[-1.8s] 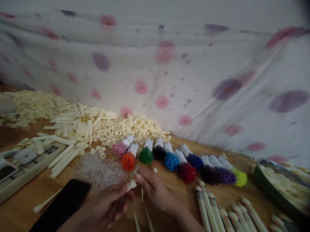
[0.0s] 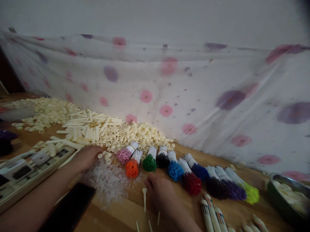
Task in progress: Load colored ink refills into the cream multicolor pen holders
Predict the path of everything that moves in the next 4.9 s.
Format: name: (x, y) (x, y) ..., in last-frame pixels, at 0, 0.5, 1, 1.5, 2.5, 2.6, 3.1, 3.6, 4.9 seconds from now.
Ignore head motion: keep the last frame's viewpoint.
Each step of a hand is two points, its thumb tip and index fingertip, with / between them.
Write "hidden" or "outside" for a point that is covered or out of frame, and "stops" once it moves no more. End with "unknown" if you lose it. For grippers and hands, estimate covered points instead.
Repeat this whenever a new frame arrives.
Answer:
cream plastic plunger stem: hidden hidden (128, 175) (135, 189) (135, 194) (136, 194) (135, 189) (138, 184) (138, 181)
left hand: (105, 155)/(106, 151) (103, 153)/(103, 151) (131, 176)/(129, 176) (137, 178)/(134, 199) (142, 183)/(131, 205) (142, 183)/(137, 200) (139, 178)/(135, 193) (139, 178)/(136, 195) (141, 183)/(138, 184)
right hand: (148, 181)/(148, 185) (136, 186)/(133, 185) (145, 172)/(143, 173) (141, 181)/(140, 180) (138, 188)/(138, 195) (138, 185)/(141, 197) (139, 185)/(136, 194) (145, 173)/(147, 189) (147, 170)/(150, 186)

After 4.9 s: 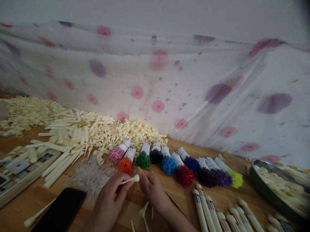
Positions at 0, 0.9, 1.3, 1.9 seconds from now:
cream plastic plunger stem: (131, 180) (134, 199) (131, 207) (135, 210)
left hand: (133, 182)/(131, 183) (135, 201)/(136, 211) (135, 204)/(134, 220) (131, 207)/(130, 220)
right hand: (140, 168)/(143, 184) (137, 183)/(142, 197) (134, 188)/(146, 199) (138, 195)/(144, 206)

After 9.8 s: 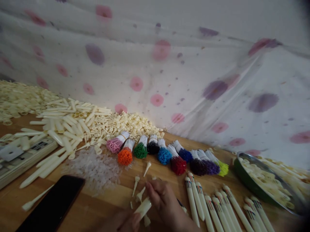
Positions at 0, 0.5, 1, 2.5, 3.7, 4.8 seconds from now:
cream slotted pen barrel: (140, 212) (114, 211) (94, 170) (110, 159) (111, 160) (123, 184)
right hand: (144, 184)/(153, 201) (116, 180)/(126, 185) (114, 144)/(114, 146) (119, 145)/(119, 146) (112, 146)/(106, 146) unknown

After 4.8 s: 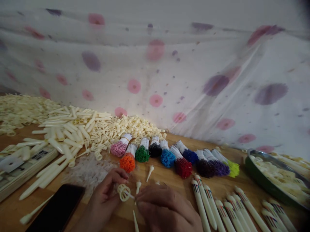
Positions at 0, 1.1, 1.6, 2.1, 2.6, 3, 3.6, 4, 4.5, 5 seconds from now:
cream slotted pen barrel: (123, 191) (125, 189) (124, 190) (123, 190) (123, 190) (123, 193) (117, 183) (112, 185) (122, 179) (125, 177)
pink ink refill: hidden (145, 180) (137, 184) (135, 184) (133, 185) hidden hidden hidden hidden hidden
left hand: (127, 190)/(123, 187) (120, 193)/(127, 189) (120, 193)/(124, 189) (118, 190)/(122, 190) (115, 192)/(123, 188) (115, 192)/(122, 184) (114, 184)/(118, 180) (123, 176)/(121, 178) (128, 167)/(127, 168) (129, 166)/(130, 166)

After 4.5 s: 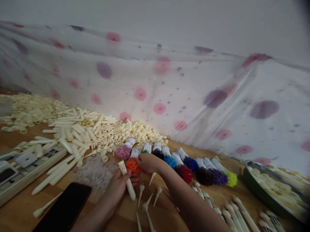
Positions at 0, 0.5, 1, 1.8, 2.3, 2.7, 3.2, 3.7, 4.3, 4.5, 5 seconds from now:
cream slotted pen barrel: (127, 180) (130, 179) (121, 183) (118, 175) (136, 186) (139, 192) (139, 192) (140, 194) (140, 194) (141, 195) (143, 198)
orange ink refill: hidden hidden (145, 184) (141, 174) (160, 179) (157, 186) (157, 187) (157, 187) (156, 188) (157, 189) (155, 196)
left hand: (133, 170)/(132, 170) (134, 168)/(135, 168) (136, 170)/(132, 176) (132, 173)/(127, 175) (134, 189)/(136, 187) (138, 193)/(141, 193) (139, 194)/(140, 194) (140, 195)/(141, 195) (141, 196)/(141, 197) (141, 197)/(142, 196) (141, 200)/(141, 201)
right hand: (133, 164)/(134, 162) (139, 167)/(144, 172) (157, 186)/(160, 195) (159, 169)/(153, 171) (181, 175)/(179, 174) (176, 181)/(173, 182) (175, 182)/(172, 182) (176, 182)/(173, 183) (173, 183)/(170, 185) (173, 185)/(170, 186) (176, 194)/(172, 193)

